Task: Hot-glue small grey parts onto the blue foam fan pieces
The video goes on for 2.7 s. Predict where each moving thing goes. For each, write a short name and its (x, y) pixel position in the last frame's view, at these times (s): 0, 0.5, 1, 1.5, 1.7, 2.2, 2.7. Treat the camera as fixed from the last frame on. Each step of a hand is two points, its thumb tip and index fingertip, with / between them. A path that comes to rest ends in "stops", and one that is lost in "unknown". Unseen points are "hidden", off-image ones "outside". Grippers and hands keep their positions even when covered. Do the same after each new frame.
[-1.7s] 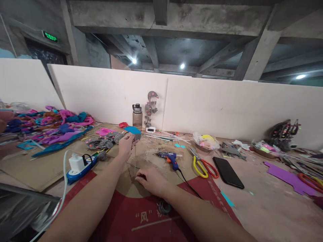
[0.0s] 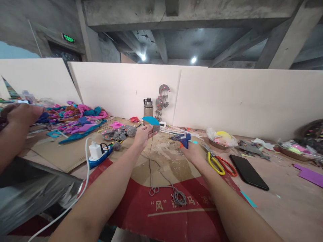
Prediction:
blue foam fan piece with grey yarn ball: (152, 123) (154, 127) (158, 126) (161, 127) stops
blue hot glue gun: (183, 139) (184, 105) (177, 138) stops
left hand: (153, 125)/(153, 127) (156, 128)/(155, 131) (160, 130)/(158, 133) (163, 132)/(160, 133) stops
right hand: (183, 148)/(183, 148) (176, 118)/(175, 112) (176, 145)/(174, 144) (175, 145)/(175, 145) stops

